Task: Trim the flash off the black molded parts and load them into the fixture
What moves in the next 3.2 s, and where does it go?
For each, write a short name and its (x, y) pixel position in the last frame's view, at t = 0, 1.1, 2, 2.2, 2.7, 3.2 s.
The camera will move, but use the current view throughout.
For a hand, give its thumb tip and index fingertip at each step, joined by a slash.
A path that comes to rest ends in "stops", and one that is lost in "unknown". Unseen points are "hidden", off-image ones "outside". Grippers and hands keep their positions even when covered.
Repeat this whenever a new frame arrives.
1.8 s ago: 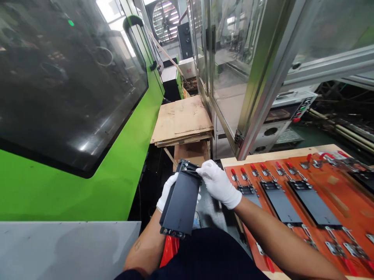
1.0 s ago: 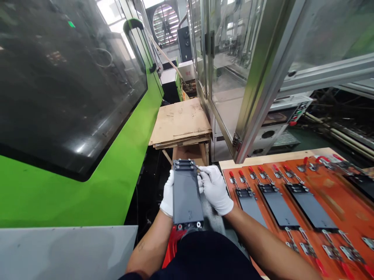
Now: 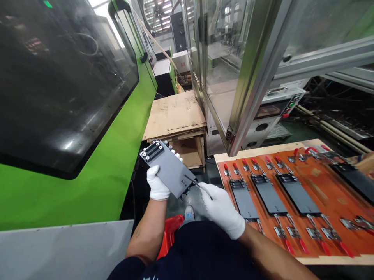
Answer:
black molded plastic part: (169, 169) (165, 166) (164, 166) (164, 166) (163, 164) (160, 166)
thin metal trimming tool: (194, 182) (195, 178) (193, 174) (190, 179) (185, 186) (181, 190)
left hand: (157, 165)/(166, 149) (152, 164)/(159, 145) (152, 165)/(161, 148) (152, 165)/(162, 148) (152, 163)/(161, 147) (149, 166)/(158, 149)
right hand: (201, 189)/(193, 190) (201, 183)/(190, 180) (202, 182)/(191, 180) (200, 185)/(191, 183) (196, 194)/(187, 191) (191, 196)/(183, 194)

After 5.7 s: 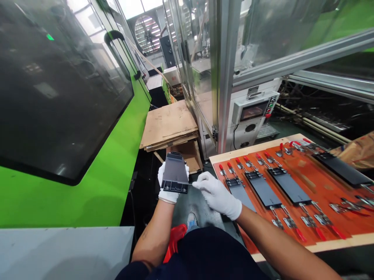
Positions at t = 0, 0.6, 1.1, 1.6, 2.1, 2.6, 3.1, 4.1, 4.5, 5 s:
black molded plastic part: hidden (173, 174) (172, 175) (174, 176) (173, 175) (173, 174) (175, 172) (167, 163) (148, 158) (147, 155)
thin metal trimming tool: (190, 184) (186, 186) (183, 196) (181, 184) (180, 186) (181, 192) (179, 185) (188, 171) (185, 172) (186, 169)
right hand: (201, 189)/(192, 191) (197, 190)/(188, 193) (195, 193)/(187, 198) (193, 190)/(182, 192) (193, 191)/(182, 194) (193, 191)/(184, 196) (190, 187)/(182, 191) (199, 175)/(190, 177) (199, 180)/(188, 180) (200, 178)/(189, 175)

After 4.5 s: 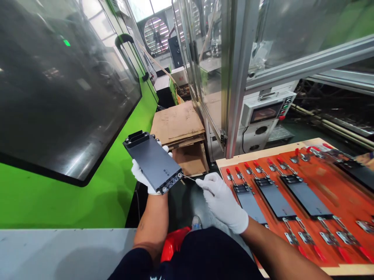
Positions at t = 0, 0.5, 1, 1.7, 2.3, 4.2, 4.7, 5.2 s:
black molded plastic part: (154, 162) (152, 160) (150, 159) (154, 157) (156, 154) hidden hidden (170, 186)
thin metal trimming tool: (191, 178) (191, 175) (190, 173) (185, 183) (181, 187) (203, 173) (178, 193) (190, 147)
left hand: (135, 160)/(149, 140) (134, 161)/(146, 139) (134, 160)/(147, 141) (139, 158)/(152, 141) (142, 154)/(154, 139) unknown
right hand: (205, 187)/(194, 187) (207, 185)/(194, 181) (202, 185)/(192, 182) (202, 192)/(190, 190) (192, 194)/(188, 199) (207, 179)/(203, 180) (190, 189)/(189, 197) (195, 152)/(193, 151)

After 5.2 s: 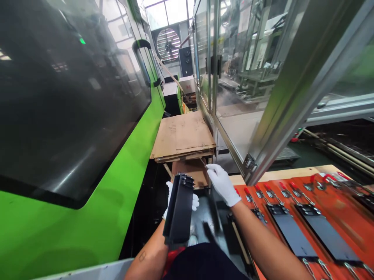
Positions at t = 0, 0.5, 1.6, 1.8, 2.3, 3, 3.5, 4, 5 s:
black molded plastic part: (179, 208) (216, 216) (214, 176) (213, 176) (208, 200) (212, 180) (209, 174) (207, 179) (210, 196)
thin metal trimming tool: (204, 163) (219, 191) (219, 194) (219, 193) (226, 197) (219, 209) (224, 204) (212, 198) (226, 183)
left hand: (169, 185)/(195, 197) (213, 194)/(216, 205) (218, 185)/(210, 162) (216, 186)/(210, 163) (211, 185)/(216, 189) (203, 159)/(219, 164) (199, 156)/(215, 157) (197, 165)/(209, 167) (205, 189)/(209, 187)
right hand: (210, 171)/(206, 169) (217, 201)/(217, 206) (219, 202)/(216, 207) (219, 203)/(215, 207) (224, 205)/(220, 209) (224, 220)/(216, 227) (224, 217)/(218, 213) (212, 208)/(207, 215) (217, 186)/(225, 190)

